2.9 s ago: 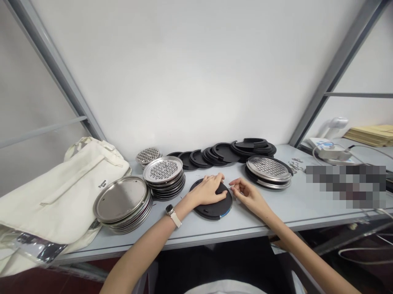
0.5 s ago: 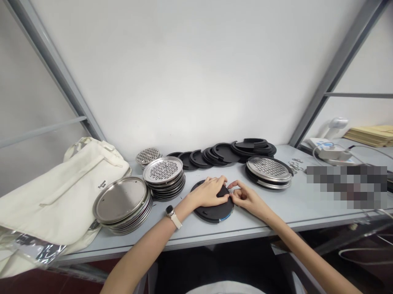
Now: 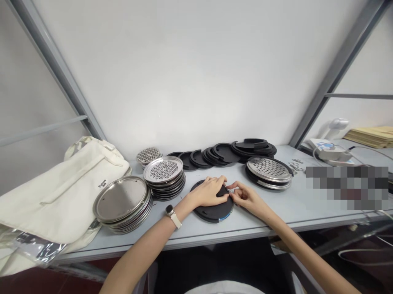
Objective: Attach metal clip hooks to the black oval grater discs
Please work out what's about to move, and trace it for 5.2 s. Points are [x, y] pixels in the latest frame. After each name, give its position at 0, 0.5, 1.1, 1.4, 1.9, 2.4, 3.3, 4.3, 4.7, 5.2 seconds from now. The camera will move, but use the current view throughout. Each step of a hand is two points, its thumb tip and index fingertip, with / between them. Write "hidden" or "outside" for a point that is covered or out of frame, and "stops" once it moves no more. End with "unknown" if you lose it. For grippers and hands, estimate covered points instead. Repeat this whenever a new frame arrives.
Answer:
left hand: [229, 196]/[229, 185] [228, 195]/[228, 191] [228, 195]/[234, 192] stops

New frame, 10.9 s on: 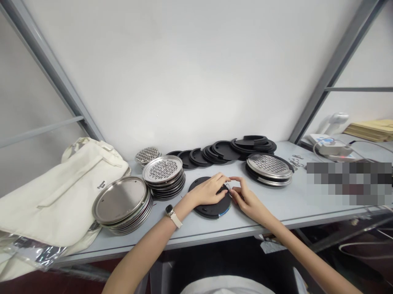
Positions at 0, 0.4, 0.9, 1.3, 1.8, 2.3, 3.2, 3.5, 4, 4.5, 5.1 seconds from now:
left hand: [226, 191]/[233, 183] [227, 193]/[234, 186] [228, 193]/[232, 192] [228, 193]/[232, 192] [228, 192]/[233, 191] [228, 193]/[233, 191] [229, 194]/[236, 193] [232, 194]/[234, 193] [227, 183]/[228, 184] [229, 186]/[230, 187] [223, 183]/[229, 183]

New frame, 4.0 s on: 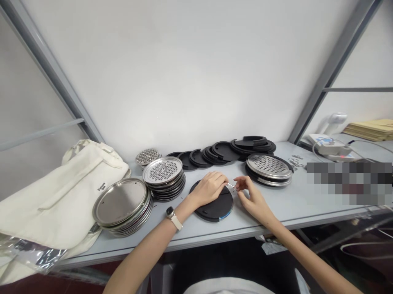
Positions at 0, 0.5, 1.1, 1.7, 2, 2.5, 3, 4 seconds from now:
small L-shaped metal hook: [231, 185] [230, 187] [231, 189] [233, 195] [236, 198] [238, 194] [234, 186] [234, 188]
left hand: [227, 184]/[228, 185] [229, 187]/[230, 188] [223, 184]/[229, 184] [224, 185]/[228, 185] [223, 185]/[228, 185] [229, 188]/[230, 188] stops
right hand: [239, 190]/[235, 182] [233, 189]/[232, 188] [232, 189]/[231, 189] [234, 193]/[233, 193] [237, 201]/[235, 196] [238, 189]/[240, 194] [241, 185]/[239, 186] [239, 187]/[238, 187]

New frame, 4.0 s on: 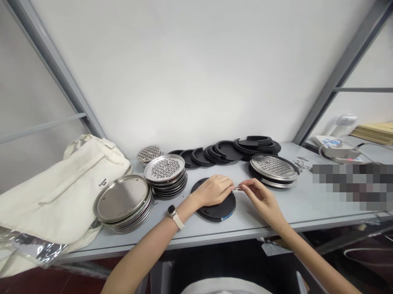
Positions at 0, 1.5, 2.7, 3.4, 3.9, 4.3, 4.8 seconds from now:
small L-shaped metal hook: [237, 188] [229, 186] [228, 184] [232, 186] [234, 190] stops
left hand: [234, 188]/[232, 190] [229, 194]/[224, 190] [231, 194]/[231, 183] [232, 194]/[235, 187] [232, 194]/[238, 191] stops
right hand: [243, 187]/[242, 188] [229, 185]/[228, 188] [231, 185]/[231, 187] [233, 187]/[233, 183] [235, 189]/[236, 186] stops

